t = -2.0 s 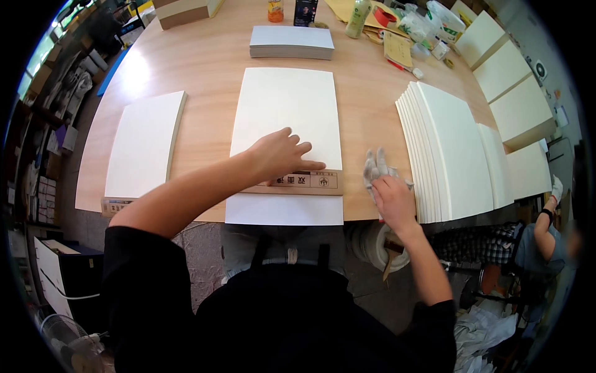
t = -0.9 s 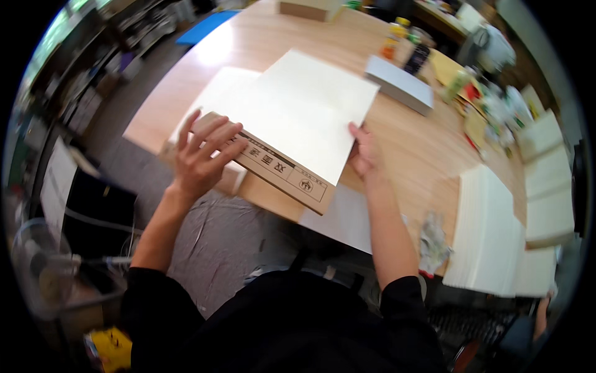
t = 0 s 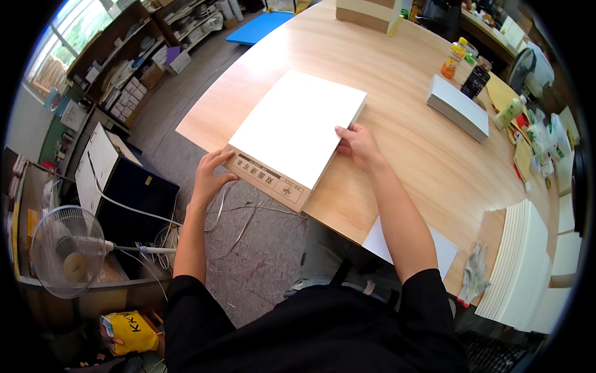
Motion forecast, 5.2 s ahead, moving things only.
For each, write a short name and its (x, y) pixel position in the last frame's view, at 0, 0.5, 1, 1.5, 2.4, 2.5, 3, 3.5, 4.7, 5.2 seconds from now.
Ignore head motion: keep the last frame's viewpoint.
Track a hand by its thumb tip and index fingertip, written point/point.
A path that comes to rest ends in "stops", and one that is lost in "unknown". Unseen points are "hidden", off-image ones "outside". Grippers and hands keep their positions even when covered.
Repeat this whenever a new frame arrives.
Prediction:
cream sketch pad with brown header: (296, 133) (296, 134) (293, 126) (309, 129) stops
cream paper pad: (527, 263) (527, 263) (527, 263) (527, 263) (527, 263) (526, 271) (528, 262) (505, 253) (435, 187) (431, 185)
left hand: (236, 179)/(231, 151) (234, 181)/(227, 152) (228, 176)/(224, 148) (304, 116)/(309, 104) (498, 303)/(511, 302) (495, 304)/(506, 303) (515, 288)/(522, 280) (504, 234)/(515, 223) (401, 181)/(390, 183) (384, 183)/(377, 179)
right hand: (336, 125)/(334, 126) (300, 183)/(308, 207) (297, 187)/(304, 194) (465, 269)/(472, 266) (471, 309)/(479, 314) (468, 308)/(477, 313) (470, 309)/(474, 316) (490, 312)/(493, 293) (462, 238)/(460, 230) (461, 239)/(459, 233)

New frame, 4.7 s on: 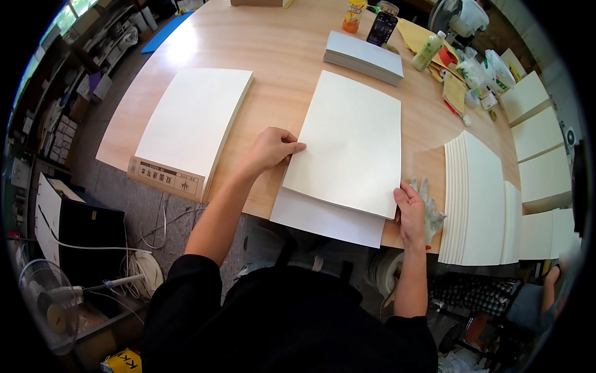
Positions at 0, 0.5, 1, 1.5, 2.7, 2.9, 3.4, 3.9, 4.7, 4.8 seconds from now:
gray work glove with red cuff: (429, 214) (429, 214) (429, 214) (429, 214) (429, 214) (429, 214) (429, 214) (429, 214) (417, 208) (413, 208)
brown printed header strip with white back: (328, 220) (328, 220) (328, 220) (328, 220) (344, 224) (345, 220) (334, 205) (332, 197) stops
left hand: (305, 145)/(294, 150) (286, 152)/(280, 150) (277, 204)/(276, 178) (277, 202)/(276, 178) (316, 237)/(342, 186) (317, 222)/(345, 185) (306, 197)/(304, 184) (312, 186)/(299, 174) (318, 184)/(369, 195) (321, 184)/(367, 194)
right hand: (396, 188)/(393, 180) (396, 189)/(393, 183) (390, 199)/(391, 192) (390, 197)/(390, 191) (411, 222)/(414, 212) (380, 240)/(393, 212) (369, 220)/(378, 211) (370, 199)/(382, 201) (407, 216)/(409, 210) (408, 213)/(409, 208)

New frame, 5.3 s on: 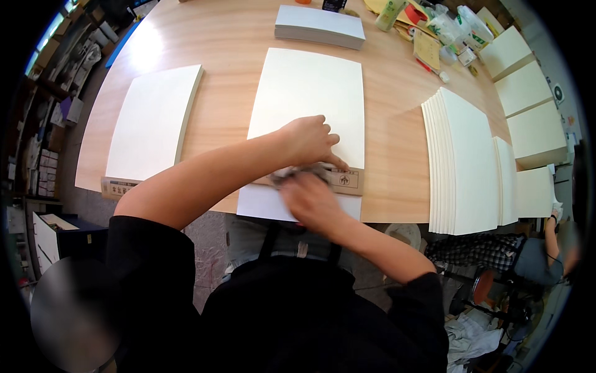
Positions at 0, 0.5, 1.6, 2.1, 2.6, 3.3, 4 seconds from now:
gray work glove with red cuff: (305, 174) (288, 177) (404, 177) stops
cream paper pad: (309, 110) (309, 110) (311, 111) (318, 104) (255, 106) (151, 136) (148, 128)
brown printed header strip with white back: (335, 179) (322, 179) (307, 171) (317, 155) (236, 144) (144, 191) (131, 193)
left hand: (310, 158)/(338, 168) (299, 163)/(347, 168) (289, 170)/(328, 158) (285, 146)/(284, 142) (190, 137)/(190, 139) (127, 201)/(115, 187) (104, 147)/(105, 131)
right hand: (291, 200)/(287, 191) (268, 202)/(267, 196) (395, 193)/(393, 184) (390, 144)/(390, 143) (312, 98)/(304, 96) (177, 113)/(181, 113) (391, 186)/(398, 180)

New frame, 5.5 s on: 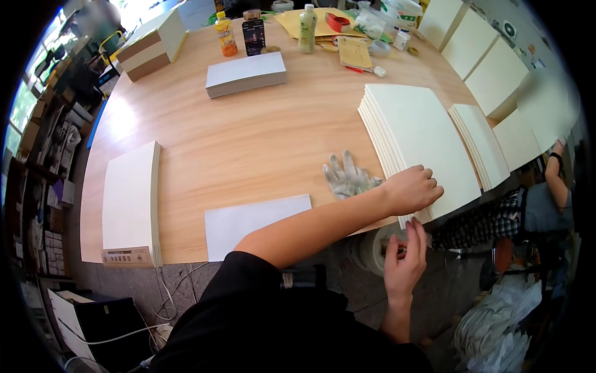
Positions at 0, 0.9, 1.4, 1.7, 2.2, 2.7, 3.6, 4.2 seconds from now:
cream paper pad: (424, 140) (426, 136) (365, 154) (276, 155) (262, 157) (256, 162) stops
left hand: (425, 201)/(424, 195) (428, 181)/(427, 170) (306, 151)/(311, 129) (212, 167)/(229, 169) (219, 181)/(220, 188) (215, 189)/(215, 195) (218, 249)/(208, 224) (215, 249)/(207, 224)
right hand: (396, 238)/(408, 222) (409, 221)/(432, 206) (404, 228)/(395, 202) (344, 190)/(333, 172) (327, 181)/(323, 176) (321, 187)/(319, 178) (318, 194)/(319, 186) (316, 195)/(317, 189)

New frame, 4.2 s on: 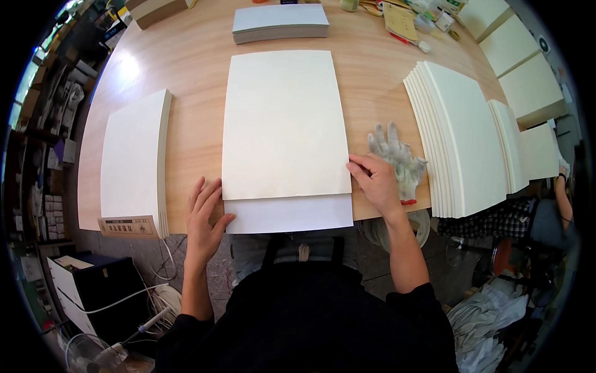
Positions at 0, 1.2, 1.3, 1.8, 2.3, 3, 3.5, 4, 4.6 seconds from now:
gray work glove with red cuff: (401, 162) (401, 162) (401, 162) (401, 162) (401, 162) (401, 162) (335, 176) (281, 184) (345, 181)
brown printed header strip with white back: (290, 214) (303, 214) (303, 212) (287, 197) (287, 183) (291, 181) (288, 182) (263, 185) (290, 180)
left hand: (229, 217)/(221, 188) (275, 231)/(288, 172) (273, 226)/(288, 173) (253, 200)/(248, 179) (262, 179)/(244, 173) (289, 164)/(328, 169) (278, 170)/(316, 169) (300, 159)/(333, 170) (287, 164)/(334, 163)
right hand: (349, 166)/(350, 158) (379, 176)/(380, 167) (368, 191)/(375, 170) (334, 197)/(339, 186) (330, 174)/(346, 171) (381, 145)/(381, 135) (342, 196)/(340, 189) (293, 205)/(289, 199) (338, 200)/(337, 197)

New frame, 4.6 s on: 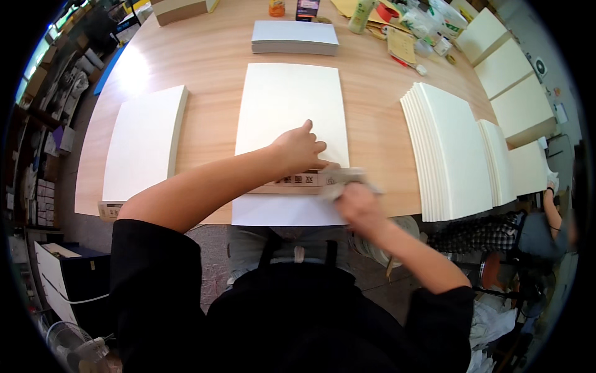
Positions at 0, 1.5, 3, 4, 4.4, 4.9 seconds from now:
gray work glove with red cuff: (346, 182) (397, 183) stops
cream paper pad: (292, 119) (153, 154) (142, 145) stops
brown printed header strip with white back: (293, 182) (143, 215) (128, 209) stops
left hand: (292, 167)/(335, 169) (138, 225)/(122, 205) (185, 203)/(185, 206) (381, 199)/(383, 189) (444, 198)/(455, 187) (456, 191)/(463, 184)
right hand: (337, 203)/(336, 200) (174, 120)/(174, 121) (315, 12)/(332, 11) (384, 195)/(388, 189) (407, 221)/(420, 213) (406, 222)/(421, 219)

